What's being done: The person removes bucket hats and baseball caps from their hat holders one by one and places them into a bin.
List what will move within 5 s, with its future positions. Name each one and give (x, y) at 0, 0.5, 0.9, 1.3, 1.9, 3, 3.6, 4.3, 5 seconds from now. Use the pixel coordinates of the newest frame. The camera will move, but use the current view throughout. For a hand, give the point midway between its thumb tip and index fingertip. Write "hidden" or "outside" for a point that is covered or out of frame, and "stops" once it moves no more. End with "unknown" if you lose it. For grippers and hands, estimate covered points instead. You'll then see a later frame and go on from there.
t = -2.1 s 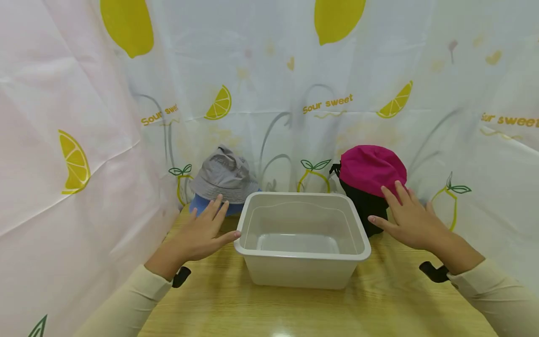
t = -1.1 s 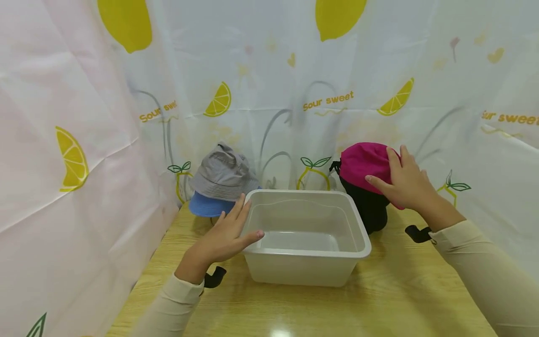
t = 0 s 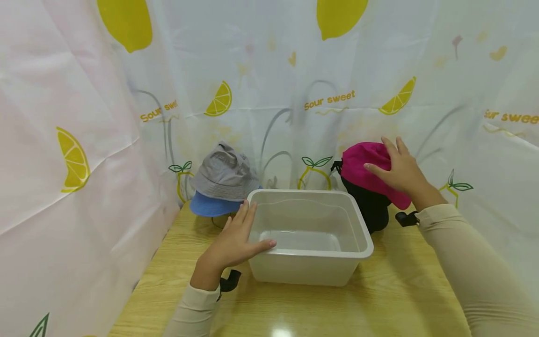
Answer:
magenta baseball cap: (371, 165) (371, 165) (370, 166) (367, 166) (368, 167) (378, 153) (381, 138) (368, 135) (351, 146)
right hand: (370, 150) (371, 150) (372, 150) (372, 149) (371, 154) (390, 132) (394, 115) (378, 112) (358, 121)

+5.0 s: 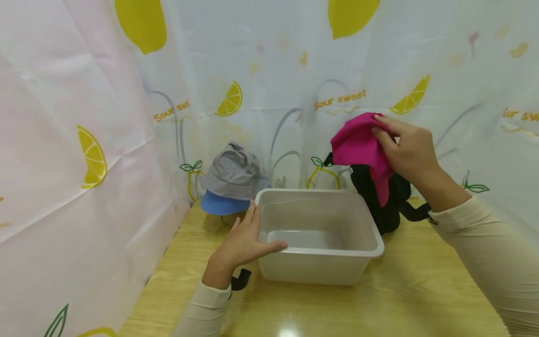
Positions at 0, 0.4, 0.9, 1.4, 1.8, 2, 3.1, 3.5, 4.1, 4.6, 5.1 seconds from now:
magenta baseball cap: (362, 145) (353, 151) (341, 162) (332, 179) (326, 193) (323, 197) (315, 221) (309, 227) (305, 233) (304, 237) (301, 238)
right hand: (369, 121) (358, 127) (343, 138) (331, 156) (322, 170) (319, 175) (305, 201) (303, 209) (296, 225) (294, 234) (295, 241)

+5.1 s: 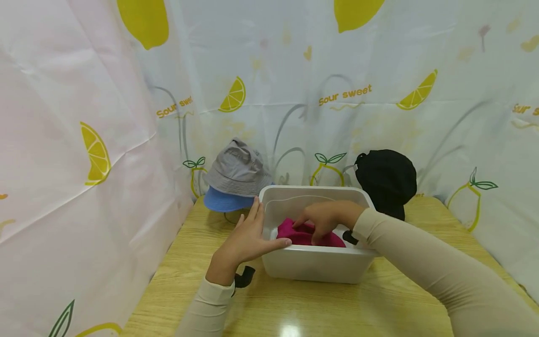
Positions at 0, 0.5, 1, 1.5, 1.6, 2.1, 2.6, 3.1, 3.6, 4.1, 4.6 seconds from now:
magenta baseball cap: (305, 236) (303, 236) (301, 238) (300, 237) (300, 238) (299, 238) (298, 238) (298, 238) (304, 237) (315, 238) (315, 238)
right hand: (299, 238) (300, 241) (300, 246) (301, 250) (302, 251) (301, 251) (298, 249) (298, 250) (294, 244) (289, 226) (290, 212)

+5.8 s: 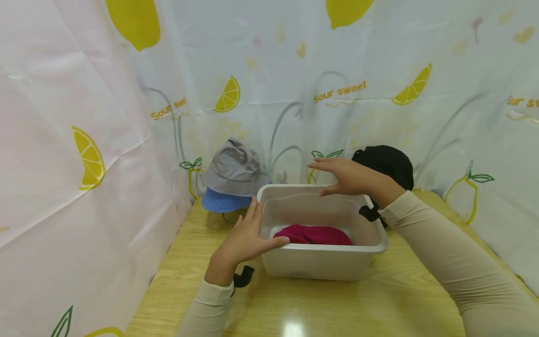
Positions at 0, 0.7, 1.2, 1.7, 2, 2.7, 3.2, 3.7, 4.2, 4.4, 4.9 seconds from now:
right hand: (310, 181) (335, 166) (354, 155) (367, 153) (373, 152) (379, 154) (385, 153) (391, 155) (393, 155) stops

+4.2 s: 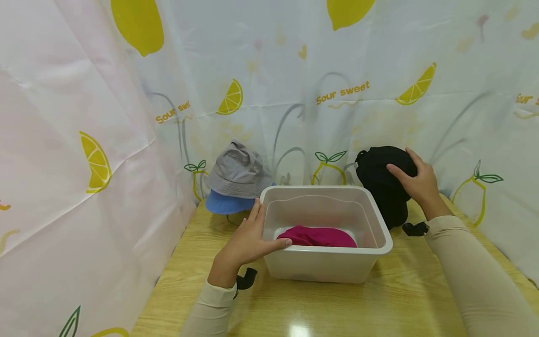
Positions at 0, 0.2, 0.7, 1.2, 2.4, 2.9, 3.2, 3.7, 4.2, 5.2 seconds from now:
black baseball cap: (386, 175) (385, 175) (386, 175) (386, 174) (397, 170) (401, 166) (403, 163) (398, 160) (396, 156) (385, 156)
right hand: (397, 156) (398, 156) (399, 156) (403, 154) (416, 139) (423, 132) (425, 127) (420, 122) (420, 115) (406, 110)

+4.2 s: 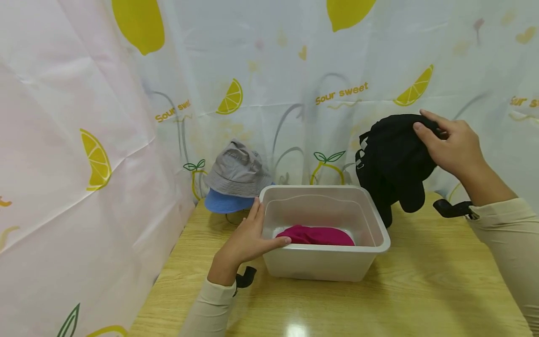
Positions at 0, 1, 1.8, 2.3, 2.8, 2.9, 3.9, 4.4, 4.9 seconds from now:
black baseball cap: (398, 152) (385, 148) (369, 156) (360, 162) (346, 170) (346, 169) (330, 187) (322, 198) (317, 206)
right hand: (417, 115) (404, 111) (380, 120) (367, 126) (350, 132) (349, 133) (328, 151) (316, 164) (309, 174)

